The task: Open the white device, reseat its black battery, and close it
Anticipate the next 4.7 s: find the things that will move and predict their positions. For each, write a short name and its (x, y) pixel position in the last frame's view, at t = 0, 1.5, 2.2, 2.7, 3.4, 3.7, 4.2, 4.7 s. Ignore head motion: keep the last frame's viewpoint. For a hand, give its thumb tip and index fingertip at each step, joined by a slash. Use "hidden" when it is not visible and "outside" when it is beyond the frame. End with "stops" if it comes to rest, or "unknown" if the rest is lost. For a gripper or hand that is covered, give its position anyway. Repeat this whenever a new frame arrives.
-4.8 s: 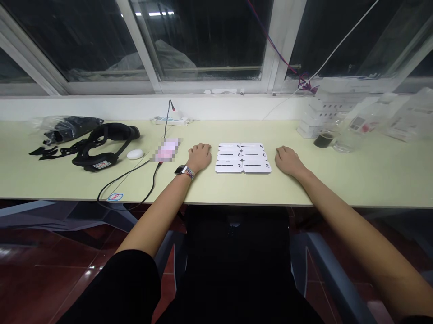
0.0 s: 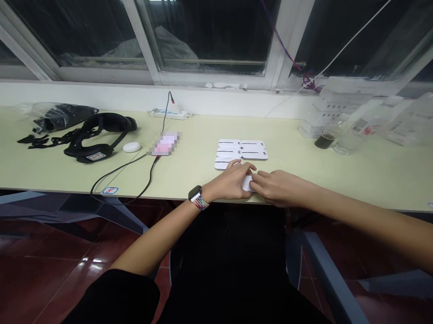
white back cover: (249, 183) (293, 168) (288, 168) stops
black battery: hidden (247, 184) hidden hidden (251, 176) (263, 178) (272, 183) (272, 183)
left hand: (251, 192)/(258, 175) (245, 196)/(247, 172) (238, 194)/(240, 169) (238, 195)/(237, 163) stops
right hand: (265, 188)/(259, 189) (300, 170)/(299, 160) (241, 186)/(242, 190) (239, 186)/(240, 189) (251, 182)/(255, 177) (266, 183)/(268, 168) (278, 188)/(283, 175) (278, 189)/(283, 176)

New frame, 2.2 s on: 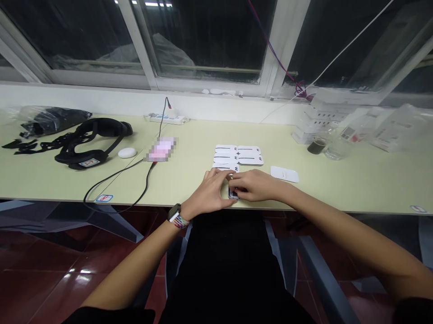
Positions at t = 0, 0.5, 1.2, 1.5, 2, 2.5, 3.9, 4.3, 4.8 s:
black battery: hidden hidden (248, 182) (260, 184) (268, 188) (268, 189) (266, 188) (262, 185) (244, 188)
left hand: (236, 200)/(237, 175) (235, 201)/(234, 169) (236, 201)/(235, 166) (235, 201)/(235, 167) (235, 200)/(236, 167) (235, 200)/(236, 168) (236, 200)/(237, 171) (236, 201)/(236, 173) (236, 200)/(235, 169)
right hand: (238, 192)/(239, 196) (236, 192)/(238, 195) (248, 189)/(252, 184) (263, 189)/(264, 175) (274, 193)/(279, 181) (274, 194)/(278, 182) (273, 194)/(276, 181) (267, 189)/(269, 170) (236, 196)/(235, 179)

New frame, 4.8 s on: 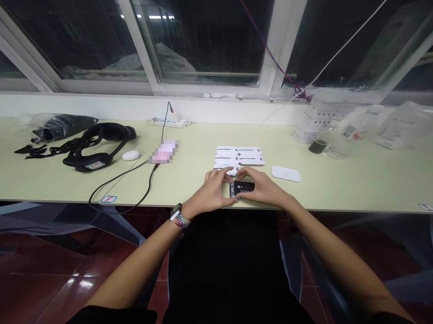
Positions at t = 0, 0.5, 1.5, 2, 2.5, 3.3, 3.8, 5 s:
white back cover: (286, 174) (286, 174) (242, 191) (243, 190) (243, 190) (245, 191) (247, 193) hidden
left hand: (237, 200)/(235, 169) (237, 200)/(236, 170) (239, 202)/(242, 182) (239, 202)/(240, 185) (239, 194)/(241, 183) (238, 196)/(241, 182) (238, 197)/(229, 196) (241, 201)/(245, 194)
right hand: (236, 195)/(235, 179) (250, 193)/(242, 185) (241, 188)/(238, 182) (259, 195)/(251, 188) (259, 192)/(251, 187) (258, 194)/(251, 181) (258, 196)/(258, 192) (257, 204)/(249, 192)

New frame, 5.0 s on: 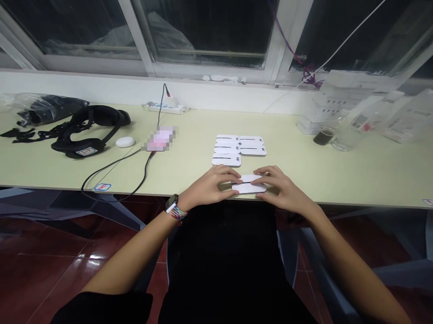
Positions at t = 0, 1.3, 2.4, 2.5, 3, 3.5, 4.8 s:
white pocket device: (248, 184) (250, 133) (250, 140) stops
white pocket device: (253, 151) (253, 151) (252, 161) (254, 165) (252, 181) (241, 182) (239, 185)
white back cover: hidden hidden hidden hidden (252, 180) (242, 181) (239, 183)
white pocket device: (252, 141) (252, 141) (250, 149) stops
left hand: (240, 192)/(245, 185) (233, 181)/(240, 167) (234, 181)/(240, 165) (233, 181)/(240, 165) (234, 184)/(243, 166) (231, 190)/(243, 170) (230, 194)/(243, 166)
right hand: (257, 195)/(249, 184) (246, 138)/(244, 134) (255, 162)/(248, 158) (257, 175)/(248, 167) (257, 175)/(255, 179) (257, 182)/(251, 182) (256, 191)/(252, 190)

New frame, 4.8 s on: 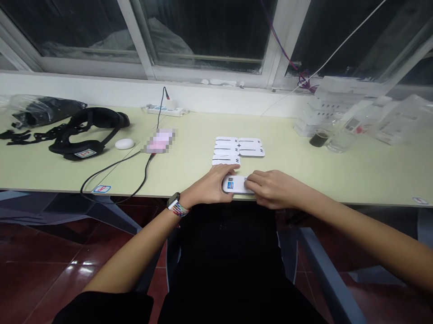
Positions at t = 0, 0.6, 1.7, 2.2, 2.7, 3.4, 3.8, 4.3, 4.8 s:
white back cover: (239, 184) (240, 184) (240, 186) (239, 185) (253, 169) (251, 149) stops
left hand: (231, 195)/(243, 168) (231, 196)/(243, 166) (230, 197)/(244, 170) (231, 197)/(244, 168) (235, 196)/(242, 163) (237, 195)/(241, 169) (236, 193)/(238, 155) stops
right hand: (256, 192)/(252, 191) (244, 193)/(238, 183) (260, 190)/(245, 184) (258, 181)/(250, 184) (269, 167)/(267, 172) (262, 151)/(262, 146) (240, 187)/(242, 188) (238, 186)/(241, 186) (240, 184)/(242, 182)

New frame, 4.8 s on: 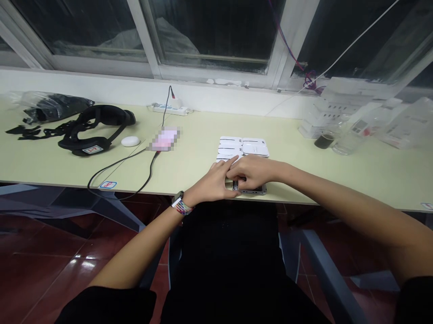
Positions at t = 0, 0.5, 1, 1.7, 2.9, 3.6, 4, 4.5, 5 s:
black battery: hidden (260, 174) (273, 180) (274, 183) (274, 183) (271, 183) (264, 177) (249, 178) (249, 183)
right hand: (244, 183)/(246, 182) (259, 179)/(264, 174) (280, 187)/(285, 173) (282, 192)/(287, 178) (281, 191)/(285, 178) (278, 189)/(281, 175) (264, 180)/(265, 164) (241, 188)/(240, 175) (251, 192)/(243, 185)

